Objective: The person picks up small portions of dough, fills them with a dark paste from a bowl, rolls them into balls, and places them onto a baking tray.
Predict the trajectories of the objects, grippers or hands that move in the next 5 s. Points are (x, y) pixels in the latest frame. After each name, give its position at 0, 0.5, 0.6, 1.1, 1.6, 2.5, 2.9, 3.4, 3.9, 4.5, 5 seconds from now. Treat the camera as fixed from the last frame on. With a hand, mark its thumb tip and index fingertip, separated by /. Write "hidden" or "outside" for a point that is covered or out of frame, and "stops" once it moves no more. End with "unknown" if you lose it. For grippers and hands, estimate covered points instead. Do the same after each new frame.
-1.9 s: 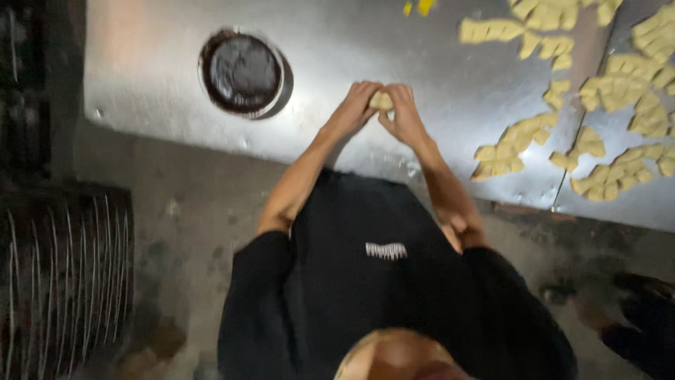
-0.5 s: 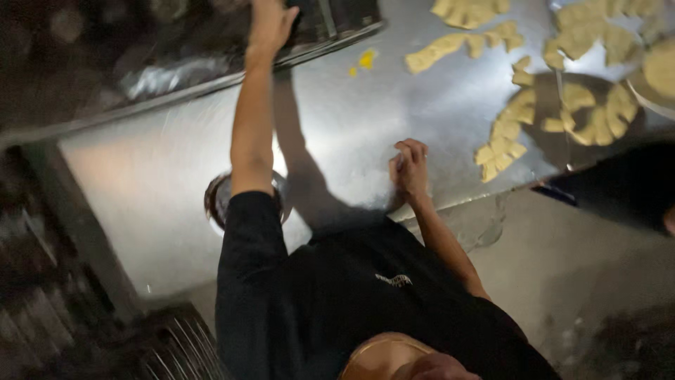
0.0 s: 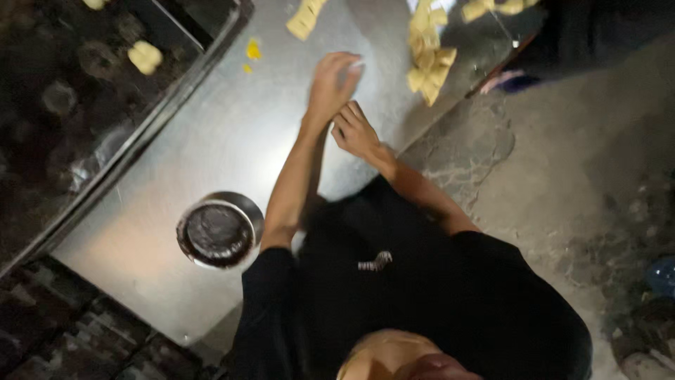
small dough ball: hidden (403, 99) (364, 123) hidden hidden (261, 151) stops
small dough ball: hidden (434, 91) (433, 98) hidden hidden (326, 111) (326, 111) (326, 111) (326, 111) (326, 111) (328, 118)
left hand: (355, 70)/(355, 62) (406, 100)/(399, 97) (369, 121)/(360, 122) (292, 170)/(286, 172) (310, 184)/(303, 182) (409, 107)/(406, 98) (433, 97)/(421, 94) (309, 174)/(299, 175) (304, 163)/(299, 164) (282, 186)/(279, 186) (274, 188)/(260, 186)
right hand: (340, 130)/(335, 124) (433, 105)/(433, 90) (434, 103)/(434, 91) (315, 150)/(317, 144) (335, 147)/(335, 144) (453, 66)/(458, 39) (440, 96)/(438, 96) (352, 132)/(356, 125) (348, 125)/(348, 116) (371, 114)/(375, 110) (334, 141)/(333, 131)

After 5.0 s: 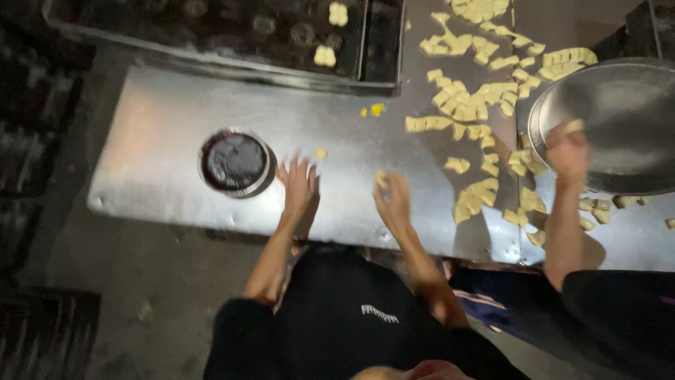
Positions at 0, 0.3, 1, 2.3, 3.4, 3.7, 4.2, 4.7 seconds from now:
small dough ball: (381, 177) (349, 159) stops
small dough ball: hidden hidden (274, 303) (381, 171) (214, 182) (230, 180) (301, 219) (402, 255)
left hand: (315, 167)/(311, 156) (409, 282)/(421, 272) outside (381, 175)/(387, 165) (227, 208)/(226, 200) (223, 204)/(220, 197) (276, 216)/(282, 201) (392, 250)/(400, 240)
right hand: (376, 184)/(383, 177) (358, 211)/(352, 189) (380, 251)/(380, 238) (408, 235)/(405, 228) (222, 183)/(214, 181) (232, 181)/(230, 179) (311, 226)/(306, 212) (410, 256)/(412, 252)

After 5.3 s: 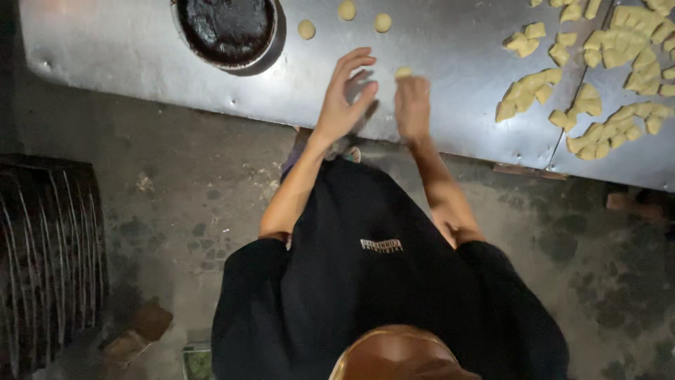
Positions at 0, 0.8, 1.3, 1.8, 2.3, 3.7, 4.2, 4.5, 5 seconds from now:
small dough ball: (383, 22) (369, 43) (359, 57) (328, 100) (214, 42) (386, 126) (394, 92) (409, 57) (409, 57)
small dough ball: (404, 74) (410, 82) (414, 87) (404, 45) (404, 45) (404, 45) (404, 45) (404, 45) (408, 50)
left hand: (378, 91)/(374, 62) (387, 24)/(401, 11) (350, 62)/(355, 48) (327, 109)/(318, 100) (224, 86)/(218, 77) (389, 136)/(395, 111) (392, 105)/(396, 86) (359, 64)/(361, 44) (398, 51)/(418, 37)
right hand: (401, 91)/(400, 81) (388, 80)/(392, 71) (410, 89)/(418, 73) (336, 103)/(329, 91) (221, 47)/(212, 41) (392, 124)/(396, 118) (407, 95)/(406, 88) (403, 104)/(405, 99) (409, 76)/(413, 74)

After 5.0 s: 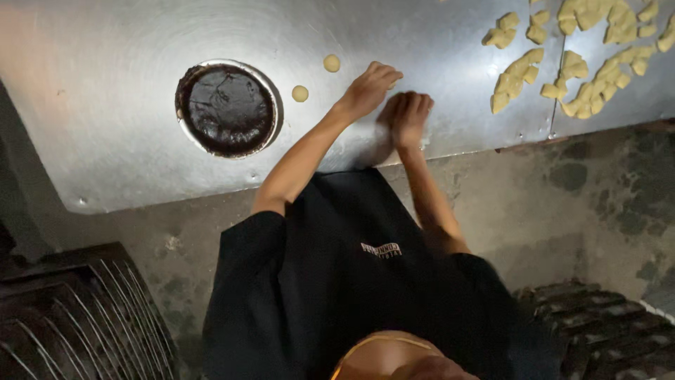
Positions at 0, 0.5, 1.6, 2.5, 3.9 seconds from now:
small dough ball: (331, 63) hidden (286, 154) (276, 146) (363, 107)
left hand: (384, 87)/(400, 72) (352, 76)/(361, 63) (275, 180)/(275, 172) (256, 157)/(246, 138) (359, 141)/(349, 121)
right hand: (398, 101)/(401, 99) (399, 127)/(408, 120) (285, 168)/(274, 161) (274, 145)/(266, 148) (373, 121)/(371, 115)

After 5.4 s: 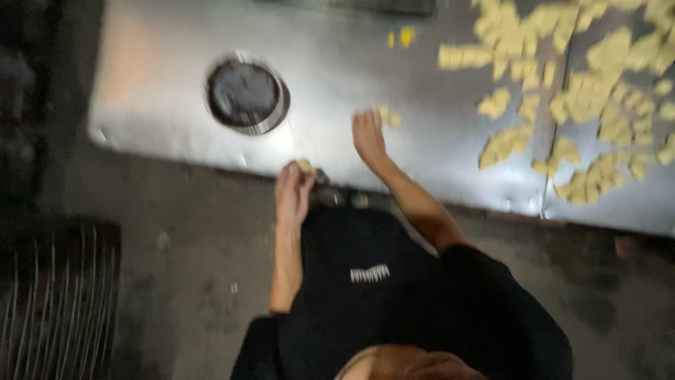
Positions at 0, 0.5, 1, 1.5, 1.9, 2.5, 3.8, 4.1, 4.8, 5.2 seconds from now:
small dough ball: (304, 167) (321, 162) (282, 139) (233, 113) (255, 110) (341, 141) (331, 127) (338, 129) (356, 135) (366, 138)
left hand: (295, 170)/(300, 165) (316, 168)/(316, 159) (269, 144)/(266, 140) (229, 135)/(226, 126) (233, 119)/(236, 105) (331, 149)/(330, 123) (270, 96)/(269, 84) (277, 97)/(278, 84) (299, 183)/(298, 174) (368, 155)/(355, 131)
right hand: (354, 125)/(355, 117) (382, 131)/(398, 121) (279, 132)/(272, 130) (230, 110)/(224, 108) (249, 96)/(243, 101) (345, 154)/(337, 143) (338, 118)/(336, 113) (329, 131)/(330, 126) (356, 142)/(358, 137) (375, 152)/(377, 149)

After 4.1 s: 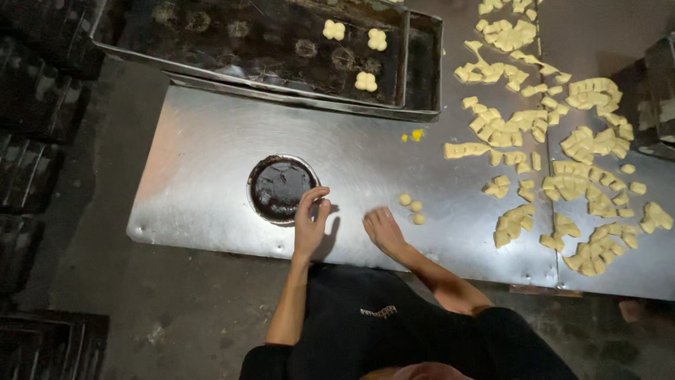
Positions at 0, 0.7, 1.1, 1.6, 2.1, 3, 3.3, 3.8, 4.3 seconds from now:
small dough ball: (404, 199) (404, 199) (404, 199) (407, 198) (406, 199) (401, 212) (381, 176) (350, 120) (320, 66)
small dough ball: (419, 218) (419, 218) (419, 218) (420, 217) (412, 209) (406, 219) (388, 184) (358, 129) (329, 76)
small dough ball: (370, 223) (386, 228) (395, 230) (407, 202) (405, 202) (401, 218) (381, 182) (349, 125) (319, 73)
small dough ball: (416, 206) (416, 206) (416, 206) (418, 205) (413, 202) (406, 213) (388, 178) (358, 122) (330, 68)
left hand: (327, 204)/(327, 193) (344, 278)/(342, 269) (397, 245)/(386, 224) (406, 210)/(406, 193) (406, 211)/(415, 190) (401, 232)/(406, 210) (427, 222)/(425, 207) (340, 83)/(343, 80) (411, 85)/(406, 74)
right hand: (361, 225)/(361, 220) (385, 233)/(386, 228) (407, 244)/(408, 241) (420, 215)/(428, 206) (411, 210)/(417, 191) (405, 233)/(412, 212) (432, 231)/(436, 217) (424, 227)/(431, 215) (426, 219)/(434, 206)

